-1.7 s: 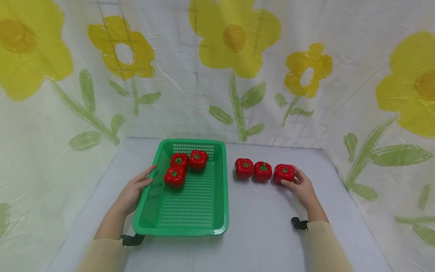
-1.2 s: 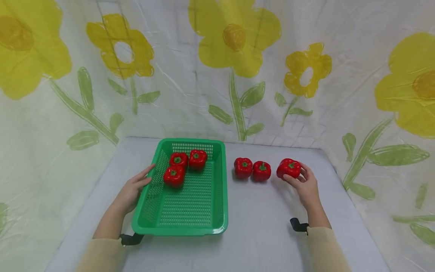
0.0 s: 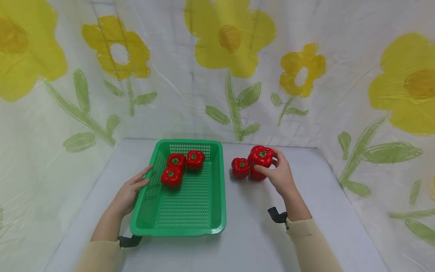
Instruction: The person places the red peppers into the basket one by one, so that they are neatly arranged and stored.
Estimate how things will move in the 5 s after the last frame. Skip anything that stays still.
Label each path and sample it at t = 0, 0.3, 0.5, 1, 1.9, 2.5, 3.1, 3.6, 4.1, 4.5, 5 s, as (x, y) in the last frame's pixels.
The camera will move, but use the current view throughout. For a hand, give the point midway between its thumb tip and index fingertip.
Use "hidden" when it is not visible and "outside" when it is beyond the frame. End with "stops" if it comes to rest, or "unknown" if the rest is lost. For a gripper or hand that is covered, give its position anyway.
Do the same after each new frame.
red bell pepper: (261, 157) (252, 153) (244, 150) (223, 148) (195, 163) (192, 174) stops
right hand: (259, 157) (250, 153) (242, 150) (222, 145) (194, 165) (192, 174) (193, 174) (192, 174) (192, 175) (193, 169) (214, 162)

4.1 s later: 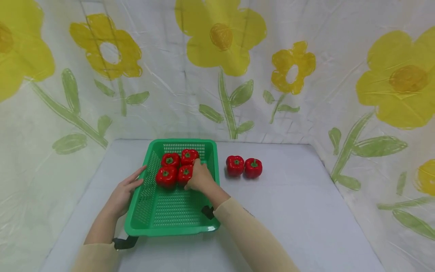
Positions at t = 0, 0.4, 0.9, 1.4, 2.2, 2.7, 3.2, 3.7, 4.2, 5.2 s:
red bell pepper: (253, 168) (253, 168) (253, 168) (253, 168) (253, 168) (254, 169) (255, 169) (255, 161) (249, 156) (214, 168)
right hand: (187, 174) (188, 168) (208, 161) (241, 154) (258, 165) (254, 168) (256, 168) (258, 161) (249, 157) (214, 167)

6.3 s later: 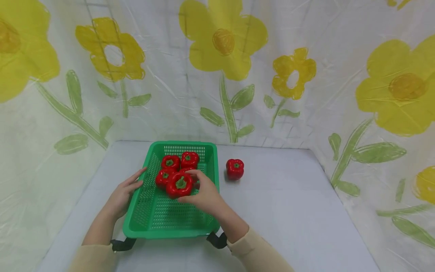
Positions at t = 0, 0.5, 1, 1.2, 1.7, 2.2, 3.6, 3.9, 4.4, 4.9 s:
red bell pepper: (179, 185) (165, 196) (161, 201) stops
right hand: (178, 185) (164, 197) (160, 204) (158, 206) (158, 205) (157, 205) (185, 190) (206, 177) (234, 164) (236, 165)

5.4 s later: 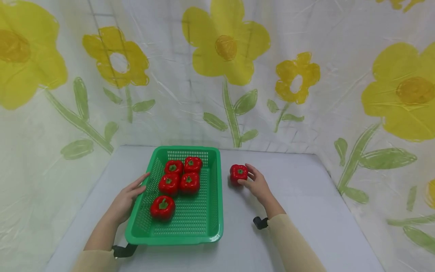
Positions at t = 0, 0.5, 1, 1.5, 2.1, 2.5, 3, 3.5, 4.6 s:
red bell pepper: (239, 174) (241, 169) (233, 166) (222, 170) (200, 187) (193, 195) (188, 202) stops
right hand: (239, 172) (241, 167) (234, 164) (222, 168) (198, 185) (191, 194) (185, 203) (183, 205) (197, 198)

